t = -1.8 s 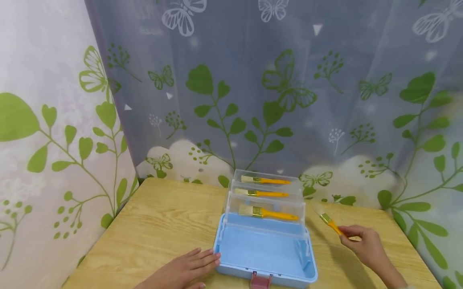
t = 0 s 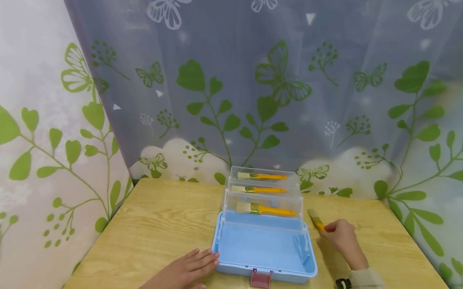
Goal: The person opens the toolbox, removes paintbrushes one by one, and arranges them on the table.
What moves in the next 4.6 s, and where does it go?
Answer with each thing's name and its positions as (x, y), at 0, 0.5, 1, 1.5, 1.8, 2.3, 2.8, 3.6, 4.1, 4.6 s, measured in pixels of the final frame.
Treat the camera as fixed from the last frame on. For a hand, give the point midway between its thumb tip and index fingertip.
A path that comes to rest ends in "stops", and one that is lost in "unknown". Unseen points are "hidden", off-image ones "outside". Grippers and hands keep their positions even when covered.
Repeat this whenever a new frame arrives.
medium yellow-handled paintbrush: (320, 227) (320, 229) (320, 230) (320, 232) (321, 234) (322, 236) (323, 237) (323, 241) stops
right hand: (318, 228) (317, 231) (316, 233) (316, 234) (318, 237) (318, 237) (319, 236) (299, 199) (273, 201) (270, 208)

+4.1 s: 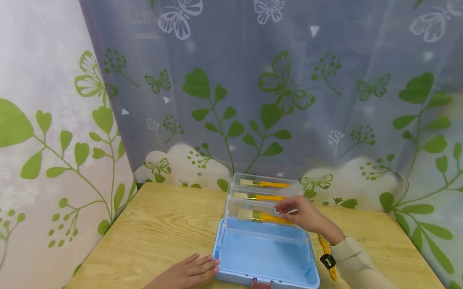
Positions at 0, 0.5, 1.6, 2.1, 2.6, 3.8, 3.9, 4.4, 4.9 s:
right hand: (276, 208) (272, 215) stops

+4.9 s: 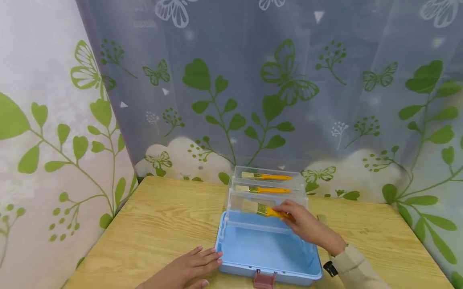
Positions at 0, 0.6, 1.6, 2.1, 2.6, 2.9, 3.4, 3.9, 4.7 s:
wide yellow-handled paintbrush: (271, 211) (271, 211) (273, 211) (274, 212) (275, 211) (276, 212) (278, 212) (280, 213) (284, 213)
right hand: (273, 212) (274, 212) (275, 211) (276, 212) (277, 212) (278, 212) (280, 212) (282, 213) (286, 213)

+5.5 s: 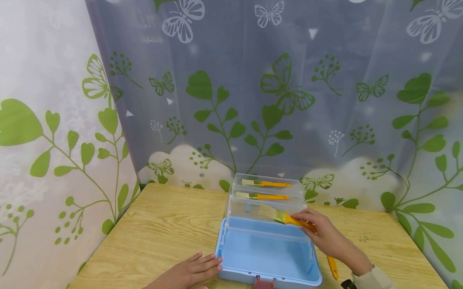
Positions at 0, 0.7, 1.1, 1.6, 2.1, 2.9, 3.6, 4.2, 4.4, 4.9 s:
wide yellow-handled paintbrush: (289, 219) (303, 220) (311, 222) (318, 223) (325, 226) (336, 231) (341, 236) (349, 239) (349, 240) (348, 248)
right hand: (292, 220) (304, 221) (311, 221) (318, 223) (325, 226) (335, 233) (340, 237) (346, 239) (345, 240) (343, 248)

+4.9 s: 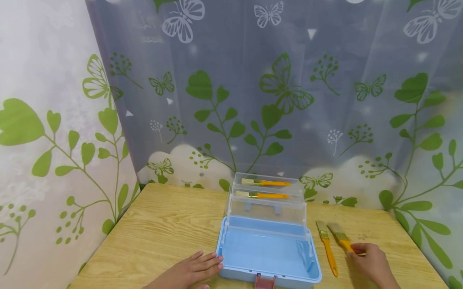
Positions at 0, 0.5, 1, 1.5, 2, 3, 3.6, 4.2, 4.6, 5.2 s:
wide yellow-handled paintbrush: (347, 246) (347, 251) (347, 253) (347, 252) (347, 266) stops
right hand: (342, 246) (340, 251) (340, 251) (340, 250) (330, 217) (279, 188) (271, 189) (269, 191) stops

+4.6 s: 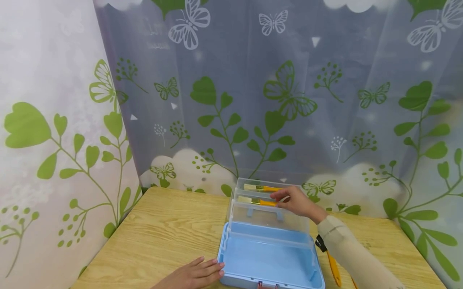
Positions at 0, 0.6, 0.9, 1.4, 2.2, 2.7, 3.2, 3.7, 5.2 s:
slim yellow-handled paintbrush: (264, 202) (264, 202) (265, 201) (266, 201) (266, 200) (269, 197) (276, 195) (288, 195) (334, 220)
right hand: (271, 198) (270, 199) (270, 199) (270, 201) (269, 200) (272, 197) (279, 196) (291, 198) (333, 223)

